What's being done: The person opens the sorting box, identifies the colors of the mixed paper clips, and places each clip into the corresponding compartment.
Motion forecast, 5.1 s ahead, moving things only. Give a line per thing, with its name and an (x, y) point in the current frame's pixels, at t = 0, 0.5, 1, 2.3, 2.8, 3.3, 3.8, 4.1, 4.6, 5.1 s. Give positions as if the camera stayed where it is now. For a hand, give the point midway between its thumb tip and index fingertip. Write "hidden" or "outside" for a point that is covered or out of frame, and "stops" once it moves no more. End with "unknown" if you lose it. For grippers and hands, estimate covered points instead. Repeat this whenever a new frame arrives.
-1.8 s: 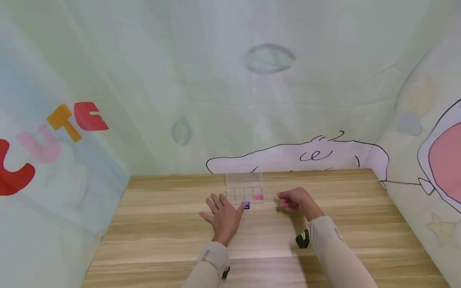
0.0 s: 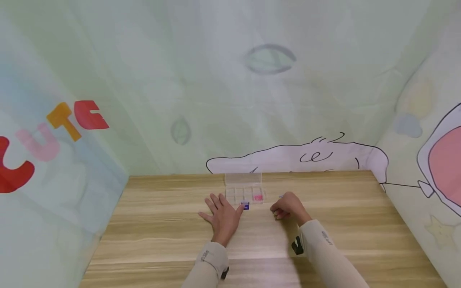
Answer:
yellow paper clip: (270, 203) (265, 197) (265, 197) (270, 218) stops
right hand: (264, 208) (256, 193) (256, 191) (256, 192) (254, 185) (251, 180) (254, 179) (259, 181) (263, 197) (260, 214)

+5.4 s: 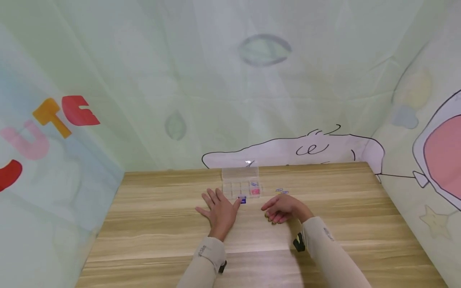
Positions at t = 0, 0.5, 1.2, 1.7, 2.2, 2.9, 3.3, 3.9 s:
yellow paper clip: (267, 214) hidden hidden hidden (260, 190) (245, 184) (237, 193) (237, 193)
right hand: (255, 211) (257, 213) (257, 214) (257, 212) (253, 191) (238, 181) (238, 182) (246, 178)

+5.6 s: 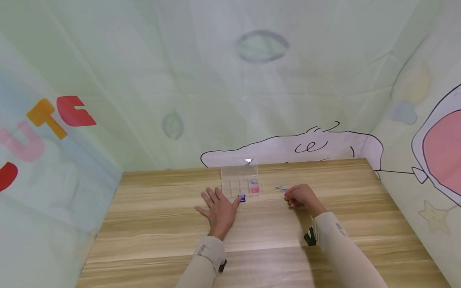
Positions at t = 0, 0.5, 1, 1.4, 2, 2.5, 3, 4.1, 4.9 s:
yellow paper clip: hidden hidden (283, 196) (269, 185) (244, 184) (238, 189) stops
right hand: (276, 197) (276, 197) (274, 195) (262, 183) (236, 180) (230, 182) (229, 183) (238, 180) (269, 183)

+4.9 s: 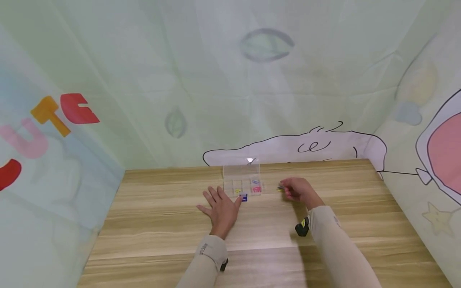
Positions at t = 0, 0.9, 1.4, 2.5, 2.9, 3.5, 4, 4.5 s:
yellow paper clip: (279, 190) (279, 190) (280, 189) (254, 181) (244, 184) (238, 190) stops
right hand: (271, 182) (272, 191) (271, 189) (246, 180) (237, 180) (230, 182) (231, 183) (239, 181)

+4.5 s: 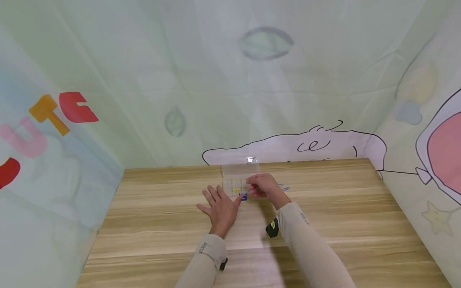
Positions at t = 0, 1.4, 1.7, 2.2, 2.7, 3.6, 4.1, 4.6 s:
blue paper clip: (280, 186) hidden hidden (278, 187) (268, 178) (256, 179) stops
right hand: (238, 180) (269, 185) (269, 186) (269, 187) (260, 176) (248, 171) (248, 172) (252, 173)

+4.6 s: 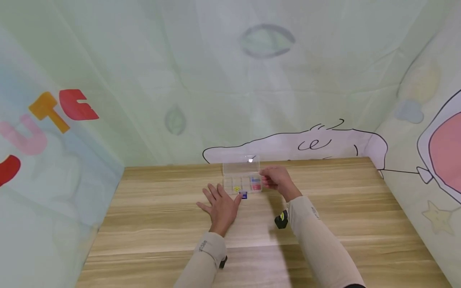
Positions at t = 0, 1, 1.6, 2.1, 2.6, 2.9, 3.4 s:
blue paper clip: hidden (286, 188) (286, 188) (285, 189) (275, 184) (269, 181) (258, 176)
right hand: (252, 172) (278, 182) (275, 188) (275, 189) (273, 188) (268, 179) (251, 172)

